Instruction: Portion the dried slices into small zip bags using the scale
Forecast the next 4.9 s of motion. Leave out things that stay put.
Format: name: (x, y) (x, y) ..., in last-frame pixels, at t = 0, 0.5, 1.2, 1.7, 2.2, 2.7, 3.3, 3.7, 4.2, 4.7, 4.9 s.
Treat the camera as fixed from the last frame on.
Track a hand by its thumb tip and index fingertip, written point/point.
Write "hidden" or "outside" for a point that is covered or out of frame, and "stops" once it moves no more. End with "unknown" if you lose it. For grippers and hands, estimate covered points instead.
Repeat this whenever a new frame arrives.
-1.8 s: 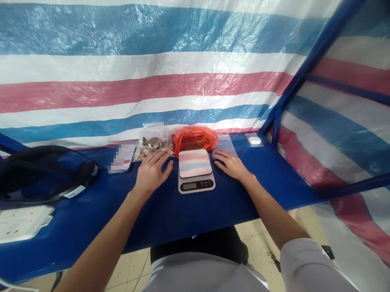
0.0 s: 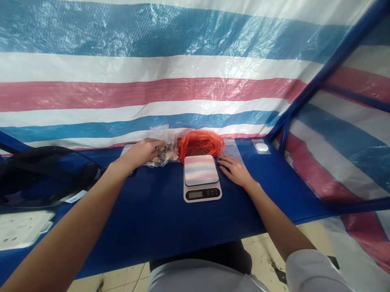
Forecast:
small clear zip bag: (158, 144) (158, 144) (186, 148) (193, 161) (187, 166) (188, 165) (190, 164) (191, 166) stops
bunch of dried slices: (160, 155) (159, 153) (183, 153) (185, 165) (179, 173) (180, 176) (181, 172) hidden hidden hidden hidden
left hand: (157, 151)/(166, 143) (158, 146)/(165, 141) (187, 158)/(186, 147) (183, 167)/(180, 156) (175, 165)/(174, 158) (192, 149)/(192, 158) (196, 151)/(195, 155) (197, 155)/(196, 158) (197, 157)/(196, 162) stops
right hand: (221, 167)/(216, 163) (220, 166)/(216, 162) (210, 156)/(204, 149) (204, 154)/(202, 150) (199, 157)/(199, 154) (196, 158)/(195, 155) (198, 156)/(197, 154) (195, 161)/(193, 159) (197, 160)/(195, 160) stops

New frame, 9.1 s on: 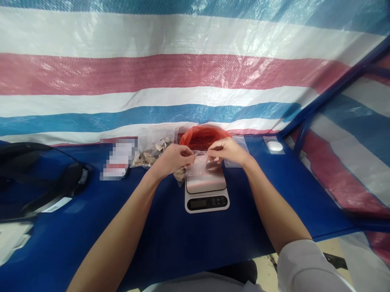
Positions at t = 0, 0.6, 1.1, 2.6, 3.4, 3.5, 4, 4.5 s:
small clear zip bag: (195, 166) (195, 166) (195, 166) (199, 157) (194, 156) (195, 155) (194, 151) (205, 151)
bunch of dried slices: (180, 174) (180, 176) (180, 174) hidden hidden hidden hidden (196, 163)
left hand: (197, 159)/(194, 163) (201, 154)/(200, 160) (190, 154)/(188, 158) (206, 165)/(200, 139) (201, 162)/(196, 139) (201, 162)/(195, 139) (204, 161)/(196, 142) (205, 168)/(199, 154)
right hand: (206, 155)/(207, 158) (203, 157)/(203, 160) (209, 153)/(210, 158) (206, 152)/(207, 157) (192, 152)/(203, 160) (191, 153)/(201, 160) (201, 148)/(197, 147) (218, 138)/(216, 136)

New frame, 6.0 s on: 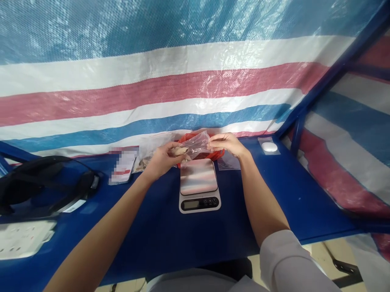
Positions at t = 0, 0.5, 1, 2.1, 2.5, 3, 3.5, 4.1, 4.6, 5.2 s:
small clear zip bag: (194, 147) (190, 145) (191, 139) (188, 139) (187, 137) (191, 137) (191, 137) (189, 133) (195, 141) (205, 153)
bunch of dried slices: (180, 152) (176, 144) (181, 143) (196, 150) (199, 150) (200, 151) stops
left hand: (190, 156)/(184, 149) (181, 151)/(181, 143) (180, 141)/(180, 139) (180, 134)/(179, 138) (179, 129)/(180, 131) (185, 128)/(184, 132) (188, 128)/(186, 132) (180, 126)/(180, 129) (178, 138)/(178, 140) (194, 152)/(191, 146)
right hand: (209, 145)/(207, 141) (203, 139)/(203, 141) (205, 131)/(205, 130) (200, 140)/(201, 143) (198, 141)/(200, 143) (205, 142)/(205, 147) (205, 143)/(205, 146) (205, 136)/(204, 138) (214, 138)/(212, 139) (216, 151)/(216, 151)

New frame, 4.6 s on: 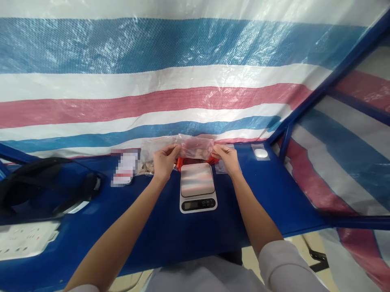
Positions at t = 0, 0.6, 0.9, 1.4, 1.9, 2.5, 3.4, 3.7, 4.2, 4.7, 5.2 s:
small clear zip bag: (196, 148) (205, 160) (215, 161) (227, 163) (234, 160) (230, 158) stops
left hand: (182, 146)/(181, 147) (196, 159)/(193, 152) (213, 164)/(208, 167) (226, 162)/(223, 163) (227, 165)/(228, 160) (233, 176)/(233, 170) (235, 178)/(233, 169) (236, 176)/(233, 169) (211, 173)/(210, 166) (178, 184)/(179, 175) (179, 187)/(178, 175)
right hand: (214, 147)/(211, 146) (216, 159)/(215, 158) (223, 159)/(222, 155) (237, 153)/(235, 153) (240, 146)/(241, 146) (233, 146)/(231, 144) (227, 156)/(222, 153) (230, 153)/(224, 151) (226, 175)/(222, 169) (221, 179)/(218, 169) (222, 179)/(218, 171)

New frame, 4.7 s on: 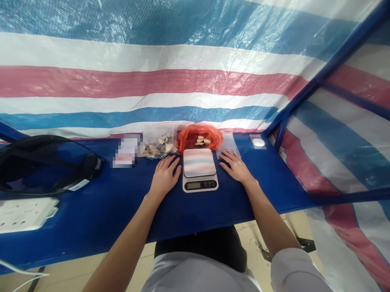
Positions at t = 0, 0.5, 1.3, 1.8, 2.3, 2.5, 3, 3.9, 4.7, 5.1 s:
small clear zip bag with dried slices: (157, 142) (157, 142) (157, 142) (157, 142) (159, 140) (160, 141) (159, 142) (175, 140) (197, 159) (195, 158)
left hand: (180, 166)/(181, 159) (180, 169)/(179, 160) (180, 168)/(180, 161) (171, 149)/(171, 138) (172, 147)/(172, 139) (171, 144)/(172, 140) (166, 145)/(171, 139) (179, 149)/(180, 143) (189, 164)/(186, 156) (180, 159)/(178, 152)
right hand: (221, 163)/(218, 156) (222, 163)/(218, 157) (222, 164)/(218, 158) (219, 160)/(215, 155) (218, 160)/(215, 155) (218, 160)/(215, 156) (219, 160)/(214, 156) (220, 158)/(214, 153) (212, 153)/(210, 149) (205, 153)/(204, 150)

